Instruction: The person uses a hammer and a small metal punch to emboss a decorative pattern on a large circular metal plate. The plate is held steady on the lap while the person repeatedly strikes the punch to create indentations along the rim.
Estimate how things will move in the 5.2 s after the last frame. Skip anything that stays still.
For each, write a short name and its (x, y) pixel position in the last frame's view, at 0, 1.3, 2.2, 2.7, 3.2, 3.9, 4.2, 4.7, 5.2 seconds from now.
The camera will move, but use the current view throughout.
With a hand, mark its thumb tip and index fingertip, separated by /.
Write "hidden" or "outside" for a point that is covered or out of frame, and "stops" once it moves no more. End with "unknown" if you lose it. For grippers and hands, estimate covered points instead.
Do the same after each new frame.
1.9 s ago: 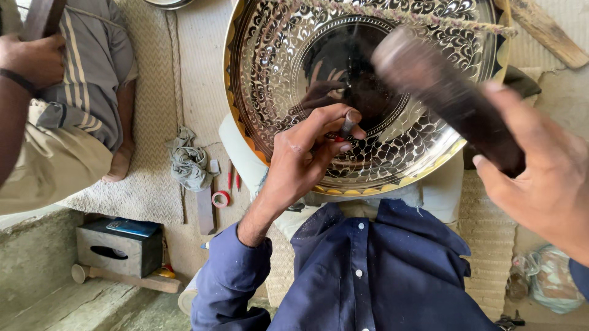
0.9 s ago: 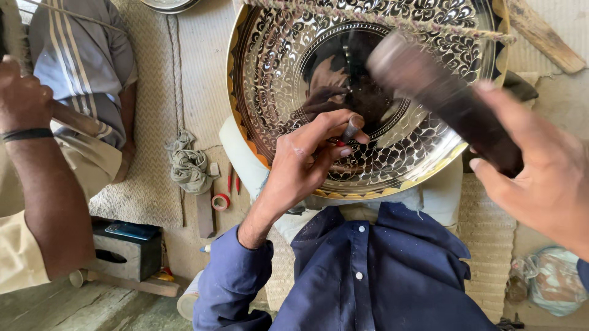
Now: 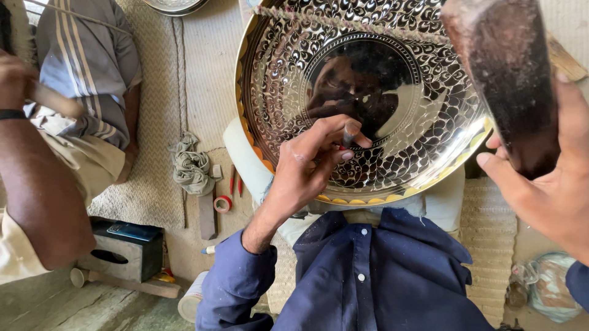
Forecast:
dark wooden mallet stick: (508, 83) (460, 141) (416, 122) (418, 110) (417, 122) (464, 60) (444, 109) (568, 168) (452, 126)
small metal punch with red band: (348, 137) (333, 151) (333, 149) (335, 148) (334, 150) (333, 151) (329, 143) (350, 147) (350, 147)
left hand: (343, 150)/(354, 123) (343, 168)/(328, 136) (342, 168)/(326, 135) (343, 168)/(325, 132) (343, 169)/(330, 132) (340, 167)/(328, 138) (340, 162)/(327, 128) (349, 168)/(349, 130) (350, 169)/(350, 130)
right hand: (485, 158)/(522, 86) (481, 175)/(492, 149) (509, 153)/(443, 98) (508, 152)/(434, 105) (503, 149)/(442, 97) (484, 129)/(486, 36) (491, 176)/(463, 84) (494, 192)/(503, 173) (486, 191)/(470, 127)

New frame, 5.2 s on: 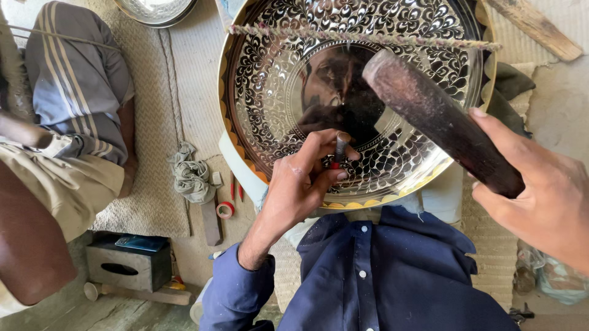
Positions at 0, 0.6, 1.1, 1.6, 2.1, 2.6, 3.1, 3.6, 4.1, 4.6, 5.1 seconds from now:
dark wooden mallet stick: (442, 122) (440, 127) (428, 144) (423, 146) (551, 91) (428, 133) (417, 145) (443, 118) (420, 143) (418, 139) (458, 120)
right hand: (481, 185)/(459, 122) (487, 182)/(458, 122) (493, 181)/(461, 121) (472, 175)/(459, 122) (478, 169)/(507, 137) (469, 183)/(446, 134) (470, 181)/(459, 120) (470, 174)/(457, 110) (475, 171)/(454, 114) (480, 160)/(458, 108) (487, 161)/(515, 97)

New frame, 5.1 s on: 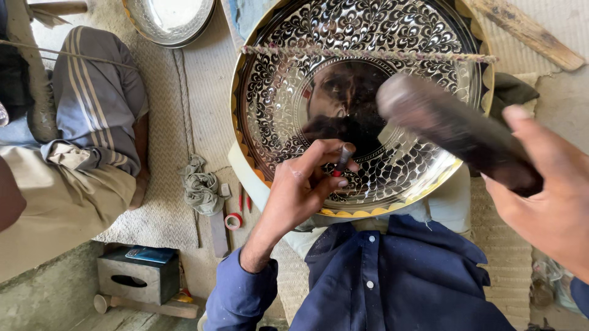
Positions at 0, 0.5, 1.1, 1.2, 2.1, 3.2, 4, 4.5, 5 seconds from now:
dark wooden mallet stick: (458, 131) (434, 149) (433, 152) (432, 147) (438, 147) (515, 202) (458, 215) (505, 192) (447, 192)
small metal punch with red band: (343, 160) (344, 161) (345, 163) (345, 162) (342, 160) (370, 191) (376, 209) (379, 195) (375, 196)
left hand: (338, 180)/(342, 147) (340, 183)/(344, 147) (342, 182)/(346, 147) (342, 184)/(346, 148) (339, 183)/(343, 149) (351, 197)/(389, 183) (358, 218)/(397, 206) (360, 203)/(396, 190) (364, 206)/(398, 186)
right hand: (489, 171)/(511, 109) (480, 192)/(460, 126) (482, 193)/(459, 127) (484, 195)/(449, 136) (484, 183)/(470, 123) (450, 232)/(481, 213) (453, 228)/(488, 225) (458, 217)/(500, 195) (463, 218)/(493, 186)

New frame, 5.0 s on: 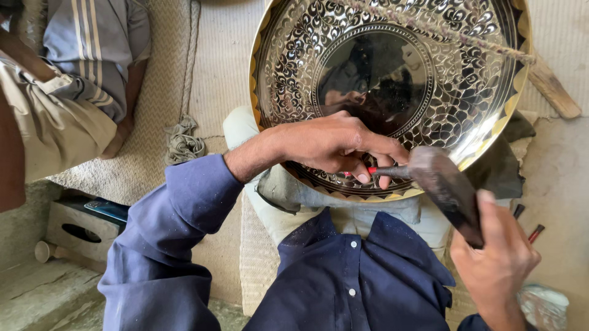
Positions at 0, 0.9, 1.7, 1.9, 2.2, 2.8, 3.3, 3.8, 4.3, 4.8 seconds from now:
dark wooden mallet stick: (449, 193) (502, 199) (498, 217) (522, 240) (442, 191) (479, 182) (482, 179) (475, 181) (473, 190) (454, 190)
small metal punch with red band: (388, 172) (392, 173) (389, 167) (389, 171) (389, 166) (391, 160) stops
left hand: (371, 182)/(418, 163) (369, 182)/(415, 166) (367, 177)/(410, 162) (368, 179)/(414, 168) (362, 173)/(408, 163) (365, 169)/(410, 156) (367, 168)/(409, 152) (370, 171)/(412, 154) (365, 169)/(413, 154) (368, 175)/(408, 153)
right hand: (456, 224)/(500, 192) (460, 228)/(505, 194) (437, 215)/(473, 203) (459, 219)/(542, 215) (446, 217)/(484, 195) (457, 216)/(503, 177) (460, 214)/(509, 166) (465, 218)/(503, 175) (461, 221)/(511, 177) (461, 223)/(490, 187)

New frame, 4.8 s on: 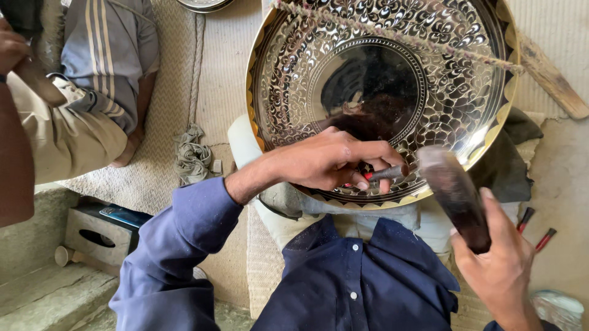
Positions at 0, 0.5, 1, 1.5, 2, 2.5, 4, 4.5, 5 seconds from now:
dark wooden mallet stick: (455, 198) (539, 194) (496, 157) (441, 161) (470, 135) (442, 154) (519, 184) (449, 152) (432, 131)
small metal punch with red band: (385, 173) (375, 151) (381, 159) (371, 153) (375, 149) (375, 154) (360, 136) (363, 145) (363, 142)
left hand: (365, 185)/(403, 165) (366, 173)/(380, 136) (367, 176)/(390, 145) (373, 170)/(382, 134) (368, 169)/(383, 137) (369, 168)/(379, 137) (365, 158)/(362, 121) (361, 160)/(371, 130) (359, 161)/(368, 127)
right hand: (462, 230)/(490, 196) (468, 214)/(541, 195) (467, 208)/(503, 153) (482, 194)/(507, 145) (483, 190)/(495, 128) (484, 192)/(503, 129) (448, 203)/(476, 207) (484, 187)/(519, 152) (480, 181)/(465, 132)

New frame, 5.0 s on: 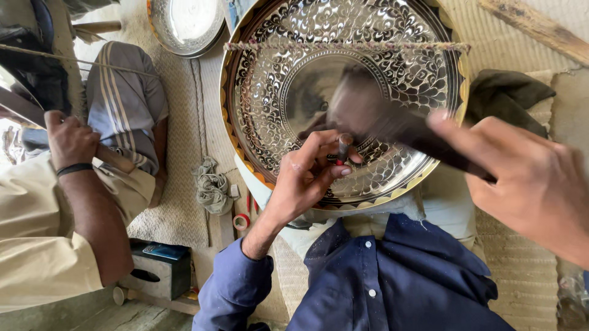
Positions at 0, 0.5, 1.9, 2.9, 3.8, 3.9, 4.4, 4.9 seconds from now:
dark wooden mallet stick: (410, 124) (422, 122) (419, 135) (397, 141) (427, 105) (407, 134) (431, 105) (414, 135)
right hand: (472, 163)/(439, 119) (476, 166)/(454, 107) (478, 164)/(445, 111) (469, 162)/(453, 133) (469, 148)/(445, 89) (476, 153)/(440, 97) (472, 153)/(455, 91) (474, 158)/(448, 98)

